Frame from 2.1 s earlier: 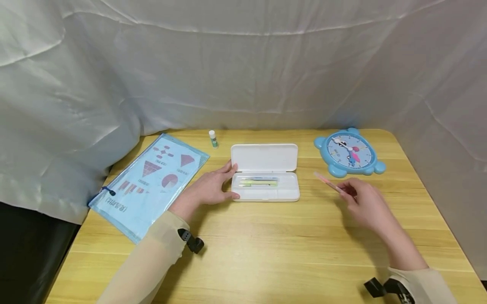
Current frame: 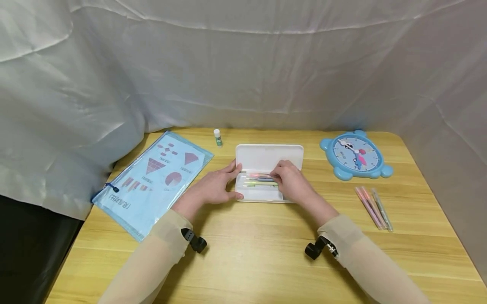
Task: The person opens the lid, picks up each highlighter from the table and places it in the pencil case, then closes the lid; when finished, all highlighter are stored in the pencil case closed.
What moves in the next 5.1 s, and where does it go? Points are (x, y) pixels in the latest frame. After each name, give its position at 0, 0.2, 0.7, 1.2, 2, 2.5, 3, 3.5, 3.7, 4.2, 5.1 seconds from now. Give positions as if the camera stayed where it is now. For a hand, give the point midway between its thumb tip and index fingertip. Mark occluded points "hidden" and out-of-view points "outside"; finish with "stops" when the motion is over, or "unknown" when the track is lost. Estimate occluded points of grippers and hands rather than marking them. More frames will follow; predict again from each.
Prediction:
pink and purple highlighter: (369, 208) (369, 208) (369, 208) (369, 208) (369, 208) (369, 208) (369, 208) (367, 208) (364, 210) (362, 206) (340, 187)
right hand: (274, 177) (274, 177) (276, 177) (277, 176) (324, 181) (364, 190) (371, 205) (367, 212) (366, 215) (365, 211) (344, 192)

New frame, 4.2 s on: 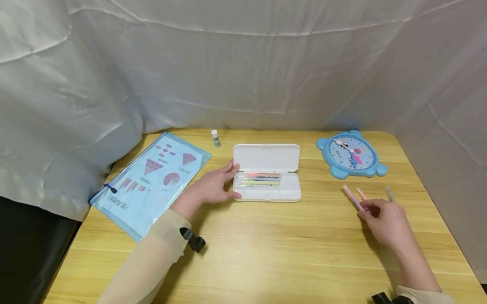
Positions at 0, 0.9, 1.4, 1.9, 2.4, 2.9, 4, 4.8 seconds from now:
pink and purple highlighter: (357, 203) (335, 185) (310, 179) (277, 179) (260, 189) (258, 196) stops
right hand: (361, 209) (340, 190) (313, 181) (281, 181) (263, 190) (262, 195) (312, 179) (360, 190)

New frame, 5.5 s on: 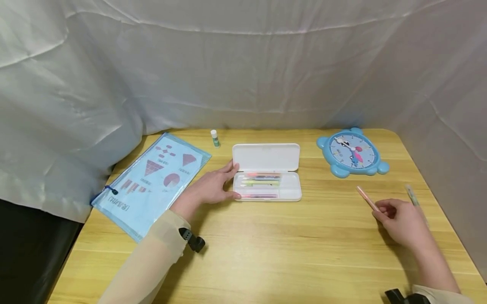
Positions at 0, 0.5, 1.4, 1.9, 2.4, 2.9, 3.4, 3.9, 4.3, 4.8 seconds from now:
orange highlighter: (371, 204) (368, 197) (318, 169) (288, 168) (268, 179) (260, 189) (259, 193) stops
right hand: (375, 208) (370, 200) (323, 174) (291, 171) (271, 181) (264, 190) (264, 193) (264, 193) (274, 187) (312, 179)

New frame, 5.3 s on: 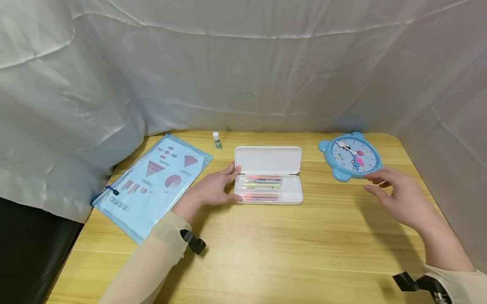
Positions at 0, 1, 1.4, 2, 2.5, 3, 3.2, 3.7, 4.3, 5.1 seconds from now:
gray-green highlighter: (418, 211) (418, 210) (417, 213) (391, 194) (361, 184) (333, 178) (324, 177) (306, 176) (283, 180) (262, 188)
right hand: (366, 184) (423, 211) (423, 219) (399, 204) (369, 191) (344, 186) (335, 184) (315, 182) (293, 183) (270, 190)

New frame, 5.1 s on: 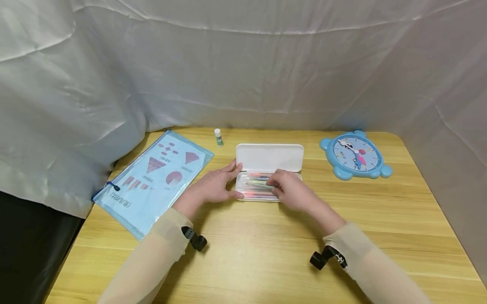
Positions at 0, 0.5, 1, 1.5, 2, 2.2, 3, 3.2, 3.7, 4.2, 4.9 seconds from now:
right hand: (271, 188) (270, 189) (270, 190) (273, 184) (284, 170) (291, 161) (305, 142) (304, 146) (300, 150) (300, 152) (301, 155)

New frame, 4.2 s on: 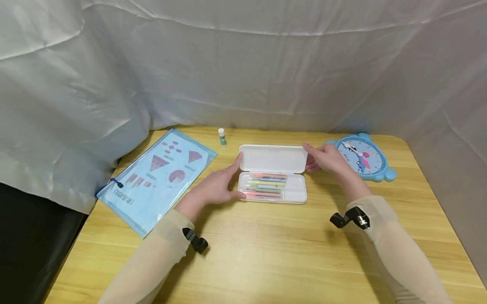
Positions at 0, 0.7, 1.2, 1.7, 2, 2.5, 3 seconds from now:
white pencil case: (272, 174) (273, 176) (273, 179) (273, 182) stops
right hand: (303, 153) (305, 156) (306, 163) (307, 170) (307, 173) (304, 180) (302, 186)

